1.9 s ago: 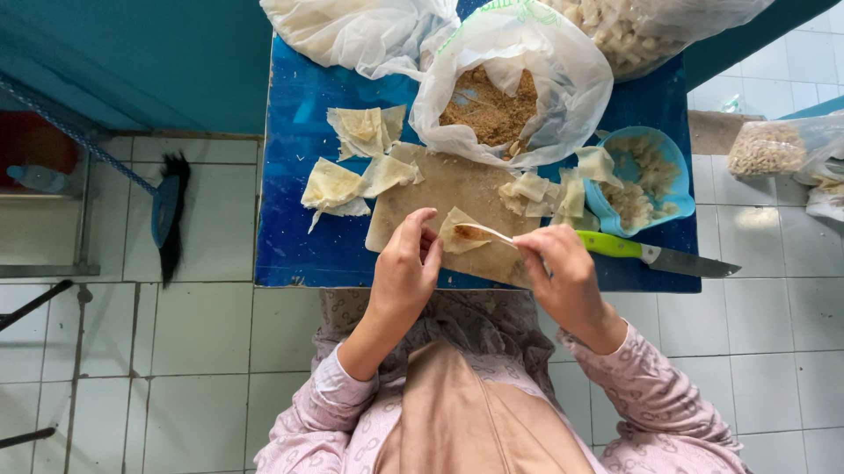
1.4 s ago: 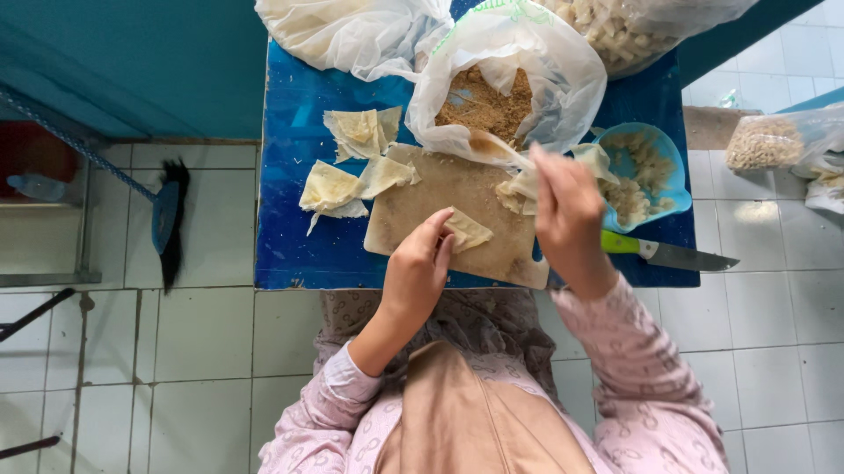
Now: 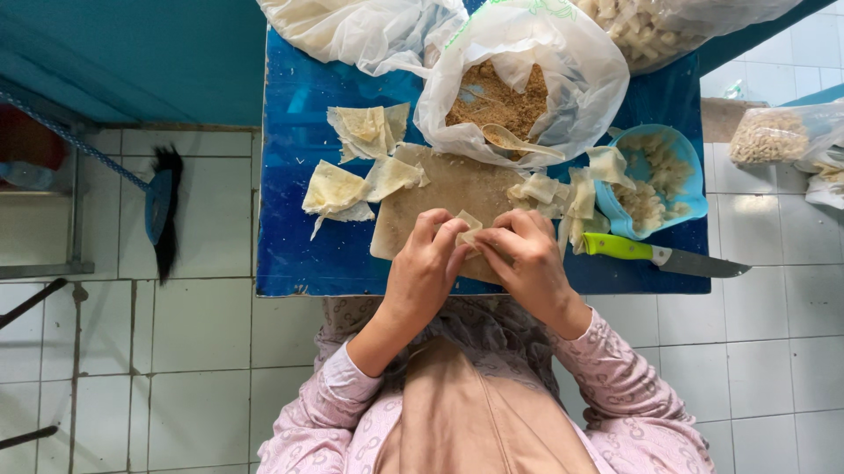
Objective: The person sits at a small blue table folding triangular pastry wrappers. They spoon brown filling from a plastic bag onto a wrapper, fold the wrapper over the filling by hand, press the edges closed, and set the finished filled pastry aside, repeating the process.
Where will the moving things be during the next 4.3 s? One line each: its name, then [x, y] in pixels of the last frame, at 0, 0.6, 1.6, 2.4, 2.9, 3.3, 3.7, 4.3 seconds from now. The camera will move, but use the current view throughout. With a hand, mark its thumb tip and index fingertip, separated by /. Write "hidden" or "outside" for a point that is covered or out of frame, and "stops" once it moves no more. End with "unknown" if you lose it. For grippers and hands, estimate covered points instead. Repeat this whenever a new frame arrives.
left hand: [465, 248]/[463, 225] [459, 264]/[464, 243] [459, 232]/[449, 228] [445, 266]/[451, 236] [444, 272]/[449, 234] [438, 252]/[450, 209] [388, 217]/[376, 177] [390, 215]/[364, 175]
right hand: [483, 247]/[480, 237] [480, 247]/[483, 237] [475, 233]/[481, 229] [471, 256]/[473, 241] [475, 263]/[476, 239] [475, 261]/[470, 234] [466, 236]/[467, 218] outside

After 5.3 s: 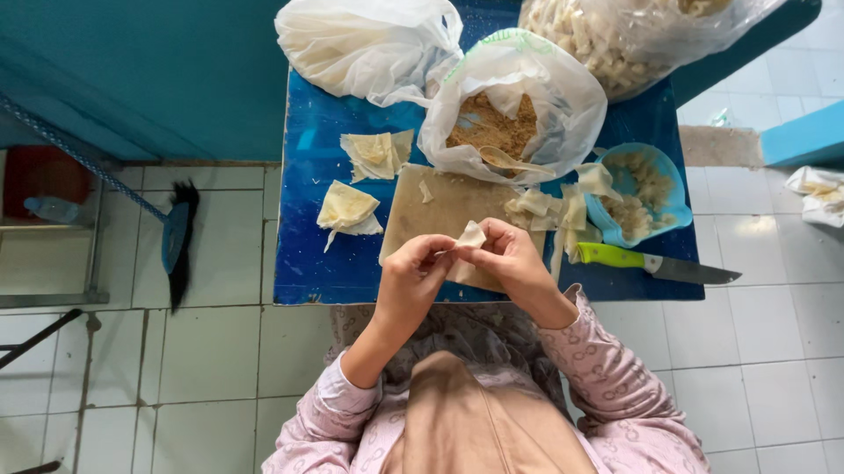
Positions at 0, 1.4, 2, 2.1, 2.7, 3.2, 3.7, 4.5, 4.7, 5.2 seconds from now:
triangular pastry wrapper: [470, 237] [455, 236] [451, 232] [451, 232] [451, 232] [452, 226] [456, 230] [455, 231] stops
small pastry scrap: hidden hidden [535, 222] [532, 232] [464, 275] hidden hidden hidden hidden hidden
left hand: [449, 251]/[449, 240] [441, 248]/[436, 245] [439, 246]/[436, 227] [455, 259]/[457, 246] [463, 284]/[459, 254] [450, 247]/[446, 229] [444, 249]/[443, 236] [435, 243]/[432, 222] [436, 244]/[433, 224] [445, 241]/[441, 237]
right hand: [469, 248]/[468, 243] [468, 239]/[473, 224] [545, 229]/[543, 222] [538, 240]/[535, 232] [475, 287]/[473, 274] [461, 247]/[469, 245] [596, 232]/[606, 217] [606, 236]/[618, 224] [609, 234]/[619, 219] [489, 230]/[455, 203]

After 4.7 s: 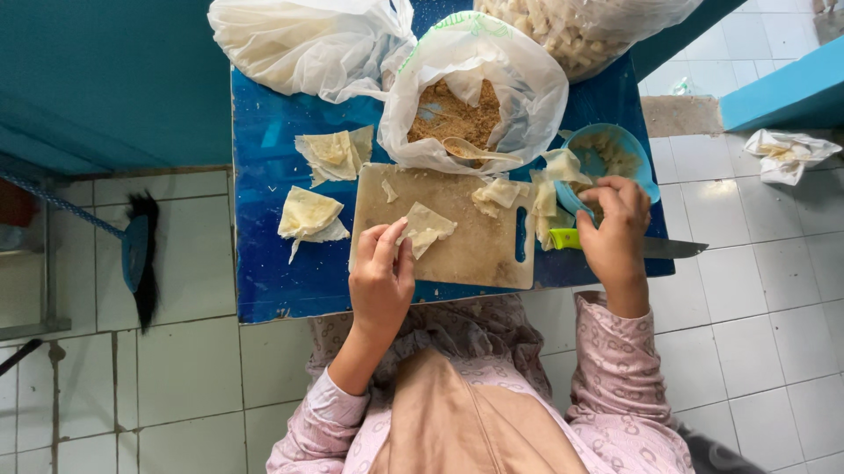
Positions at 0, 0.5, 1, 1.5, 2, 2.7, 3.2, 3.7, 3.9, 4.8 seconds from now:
small plastic spoon: [472, 151] [472, 151] [472, 151] [472, 137] [477, 137] [472, 174] [443, 232] [441, 116] stops
left hand: [409, 241]/[403, 221] [418, 237]/[413, 234] [420, 235]/[404, 231] [413, 232]/[396, 233] [412, 235]/[401, 237] [411, 240]/[402, 243] [410, 238]/[406, 235] [423, 233]/[419, 231] [425, 236]/[419, 234] [418, 260]/[423, 232]
right hand: [581, 215]/[589, 199] [462, 221]/[424, 197] [470, 219]/[437, 196] [489, 158]/[498, 156] [502, 136]/[502, 136] [504, 165]/[496, 165] [474, 254]/[457, 239] [466, 198]/[460, 175] [444, 226]/[452, 217] [451, 244]/[441, 225]

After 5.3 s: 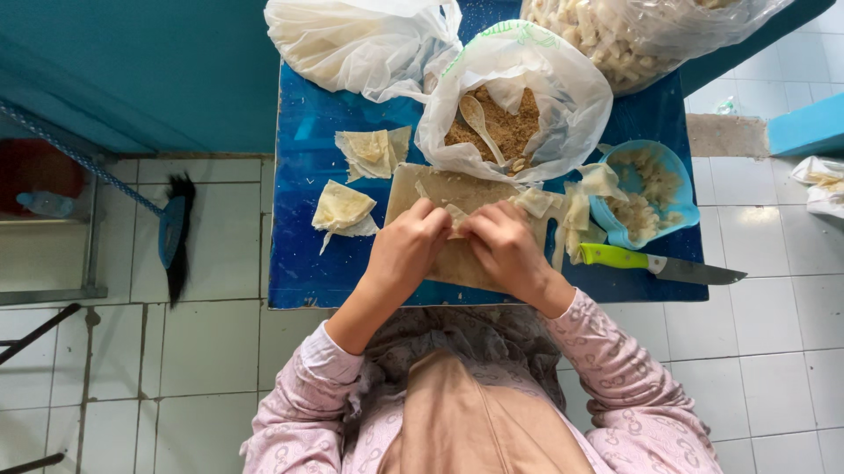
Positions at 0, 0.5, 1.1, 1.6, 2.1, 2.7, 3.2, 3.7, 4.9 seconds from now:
yellowish folded pastry wrapper: [342, 207] [342, 207] [342, 207] [342, 207] [342, 207] [342, 207] [333, 206] [364, 204] [437, 253]
left hand: [445, 231]/[441, 228] [446, 228]/[437, 223] [445, 247]/[441, 244] [438, 258]/[443, 236] [442, 249]/[436, 206] [323, 213]/[294, 184] [296, 215]/[292, 201] [375, 219]/[382, 206] [423, 256]/[429, 238]
right hand: [469, 239]/[466, 231] [464, 226]/[469, 221] [462, 247]/[465, 239] [464, 248]/[461, 236] [461, 241]/[460, 210] [726, 1]/outside [351, 220]/[350, 203] [376, 196]/[375, 193] [439, 271]/[446, 244]

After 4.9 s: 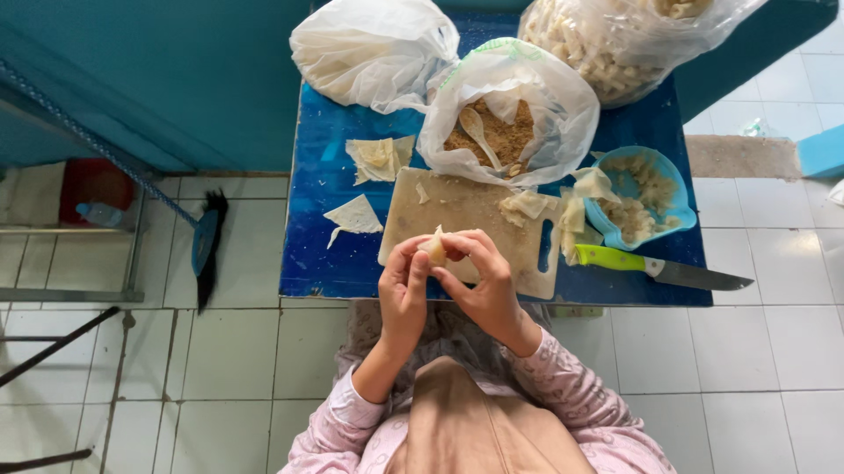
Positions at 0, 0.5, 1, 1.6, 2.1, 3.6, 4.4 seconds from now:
yellowish folded pastry wrapper: [434, 249] [470, 215] [501, 167] [493, 152] [451, 140] [418, 107] [413, 39]
left hand: [425, 257]/[431, 241] [476, 249]/[474, 228] [436, 230]/[451, 231] [465, 234]/[474, 232] [456, 219]/[444, 220] [437, 240]/[425, 238] [365, 226]/[361, 220]
right hand: [439, 271]/[446, 244] [491, 259]/[499, 241] [519, 214]/[515, 215] [491, 220]/[480, 205] [448, 211]/[446, 203] [451, 228]/[453, 215] [390, 235]/[391, 216]

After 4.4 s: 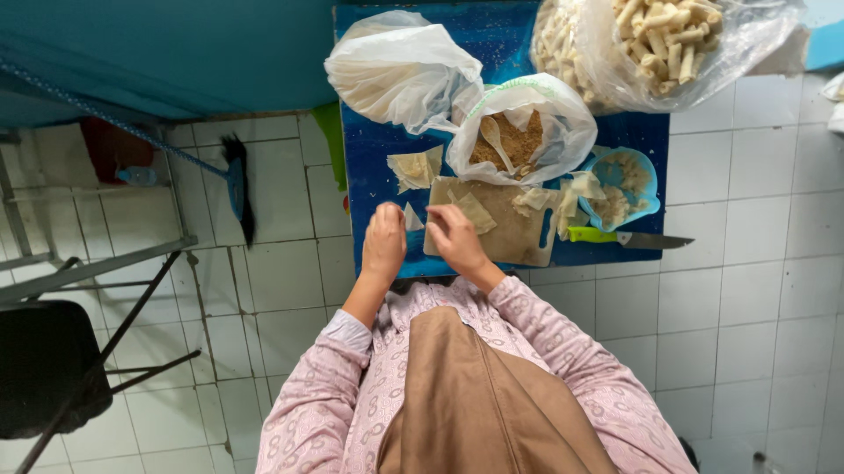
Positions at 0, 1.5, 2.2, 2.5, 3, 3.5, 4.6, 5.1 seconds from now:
white pastry wrapper with thin tail: [410, 217] [455, 207] hidden hidden hidden hidden hidden hidden
small stack of pastry wrappers: [414, 167] [413, 164] [414, 178] [409, 183] [391, 185] [414, 182] [424, 194] [430, 198]
left hand: [405, 211]/[402, 208] [440, 178]/[439, 159] [424, 171]/[419, 156] [405, 161]/[405, 148] [381, 167]/[384, 146] [405, 180]/[398, 152] [424, 191]/[430, 173] [428, 193]/[432, 190]
right hand: [427, 221]/[425, 204] [543, 210]/[556, 187] [405, 168]/[404, 158] [412, 163]/[407, 158] [438, 126]/[433, 119] [421, 164]/[419, 158] [424, 203]/[426, 193] [429, 188]/[429, 188]

